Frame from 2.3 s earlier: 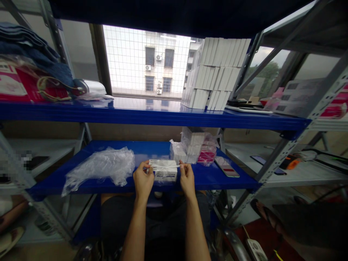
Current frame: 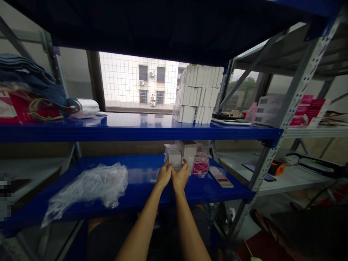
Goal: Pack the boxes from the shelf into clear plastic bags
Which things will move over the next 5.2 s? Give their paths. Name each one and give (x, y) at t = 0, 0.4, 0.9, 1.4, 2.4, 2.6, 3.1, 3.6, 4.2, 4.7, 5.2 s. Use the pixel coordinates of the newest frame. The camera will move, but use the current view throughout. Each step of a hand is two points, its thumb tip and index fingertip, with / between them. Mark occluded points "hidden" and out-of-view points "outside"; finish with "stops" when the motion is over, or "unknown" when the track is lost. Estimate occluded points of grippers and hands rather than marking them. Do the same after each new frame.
clear plastic bag: hidden hidden hidden (110, 194) (155, 194) (154, 199) (158, 206) (160, 197) (157, 195) (156, 190) (161, 199)
left hand: (171, 165)/(171, 158) (147, 177)/(150, 173) (97, 193)/(101, 187) (96, 199)/(100, 193) (142, 198)/(148, 197) (141, 201)/(148, 204) (147, 207)/(152, 206) (139, 195)/(149, 193) (140, 185)/(136, 192) (138, 198)/(143, 169) (143, 194)/(153, 188)
right hand: (173, 165)/(182, 160) (155, 177)/(155, 176) (107, 212)/(107, 194) (118, 190)/(118, 189) (171, 190)/(168, 191) (178, 194)/(168, 195) (182, 193)/(170, 191) (188, 192)/(176, 191) (183, 195)/(167, 188) (176, 209)/(165, 199) (180, 197)/(167, 188)

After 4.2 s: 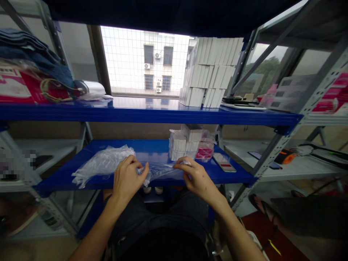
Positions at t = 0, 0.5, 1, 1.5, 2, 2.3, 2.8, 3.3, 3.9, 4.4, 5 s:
clear plastic bag: (162, 172) (161, 168) (166, 176) (166, 169) (160, 175) (161, 164) (161, 168) (157, 166) stops
stack of white medicine boxes: (203, 51) (203, 51) (203, 51) (203, 51) (203, 51) (203, 51) (203, 51) (203, 51) (201, 54) (201, 54) (176, 31)
left hand: (147, 163)/(143, 169) (145, 174)/(150, 149) (149, 171)/(159, 166) (145, 180)/(149, 151) (144, 187)/(145, 161) (151, 168)/(155, 154) (153, 176)/(159, 165) (169, 139)/(174, 140) (182, 99)/(184, 78) (183, 102)/(184, 82) (149, 58)/(139, 57)
right hand: (187, 173)/(172, 167) (179, 184)/(170, 175) (184, 176)/(172, 168) (187, 171)/(180, 154) (184, 176)/(175, 158) (173, 165)/(170, 156) (177, 176)/(166, 166) (167, 160)/(165, 158) (194, 55)/(212, 29) (190, 58)/(197, 37) (184, 43)/(185, 7)

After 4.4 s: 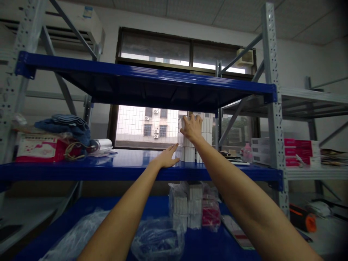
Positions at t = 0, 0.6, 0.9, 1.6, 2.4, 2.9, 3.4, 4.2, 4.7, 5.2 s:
clear plastic bag: (158, 239) (158, 239) (158, 239) (158, 239) (158, 239) (158, 239) (158, 239) (158, 239) (158, 239) (158, 247)
stack of white medicine boxes: (188, 124) (171, 117) (168, 168) (164, 229) (171, 218) (167, 214) (165, 217) (161, 221) (160, 224) (158, 235)
left hand: (179, 159)/(179, 143) (154, 132)/(147, 129) (145, 181)/(139, 160) (154, 259)/(145, 215) (158, 231)/(147, 212) (150, 223)/(144, 212) (148, 232)/(140, 214) (147, 222)/(143, 208) (152, 224)/(146, 215) (139, 235)/(139, 241)
right hand: (181, 128)/(184, 118) (176, 126)/(175, 113) (187, 184)/(196, 151) (171, 244)/(180, 202) (177, 224)/(191, 200) (170, 222)/(176, 200) (172, 234)/(184, 200) (170, 249)/(176, 214) (170, 245)/(175, 218) (176, 251)/(176, 243)

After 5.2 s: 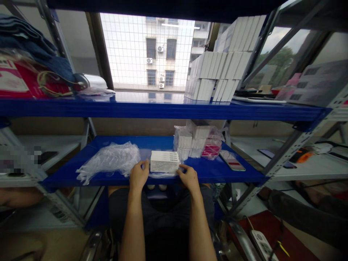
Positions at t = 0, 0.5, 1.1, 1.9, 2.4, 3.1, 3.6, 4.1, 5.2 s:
left hand: (148, 160)/(150, 164) (149, 159)/(144, 157) (151, 160)/(150, 168) (150, 154)/(151, 157) (157, 157)/(159, 149) (172, 162)/(177, 162) (170, 158)/(172, 160) (171, 158)/(174, 160) (171, 165)/(174, 162)
right hand: (179, 169)/(180, 165) (181, 161)/(185, 154) (183, 160)/(182, 162) (191, 158)/(194, 155) (184, 156)/(184, 157) (174, 160)/(171, 154) (177, 160)/(175, 159) (175, 161)/(173, 157) (174, 164)/(169, 156)

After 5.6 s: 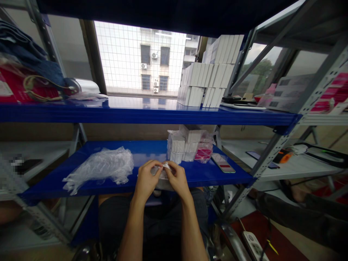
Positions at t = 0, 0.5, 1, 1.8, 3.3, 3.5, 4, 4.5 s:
clear plastic bag: (163, 178) (162, 179) (161, 176) (160, 175) (179, 136) stops
stack of white medicine boxes: (162, 175) (162, 176) (160, 174) (160, 173) (180, 136) stops
clear plastic bag: hidden hidden hidden hidden hidden hidden (116, 170) (126, 163)
left hand: (161, 167)/(163, 167) (158, 165)/(157, 167) (150, 167)/(148, 170) (144, 166)/(142, 171) (172, 143)/(171, 135) (154, 157)/(157, 152) (107, 167)/(111, 164) (113, 165)/(121, 158)
right hand: (166, 167)/(161, 165) (168, 161)/(166, 164) (178, 163)/(176, 167) (169, 183)/(173, 165) (180, 141)/(182, 133) (162, 150)/(160, 148) (126, 170)/(128, 165) (136, 151)/(138, 149)

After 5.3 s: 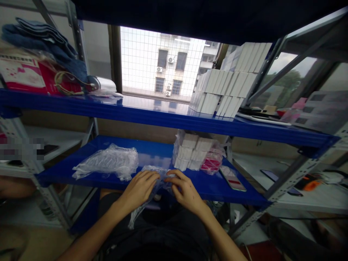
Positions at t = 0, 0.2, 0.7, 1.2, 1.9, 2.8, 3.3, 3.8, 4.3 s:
clear plastic bag: (154, 181) (154, 180) (159, 165) (163, 169) (160, 173) (162, 172) (163, 174) (162, 178) (167, 177)
left hand: (153, 183)/(163, 178) (152, 185)/(166, 181) (140, 165)/(145, 148) (148, 166)/(149, 157) (143, 181)/(147, 155) (147, 181)/(149, 155) (149, 184)/(151, 157) (150, 183)/(146, 167) (156, 180)/(160, 165)
right hand: (175, 185)/(163, 181) (172, 185)/(160, 184) (179, 176)/(172, 166) (180, 172)/(180, 158) (182, 176)/(176, 171) (185, 177)/(178, 175) (180, 181)/(180, 171) (181, 190)/(178, 172) (177, 181)/(175, 173)

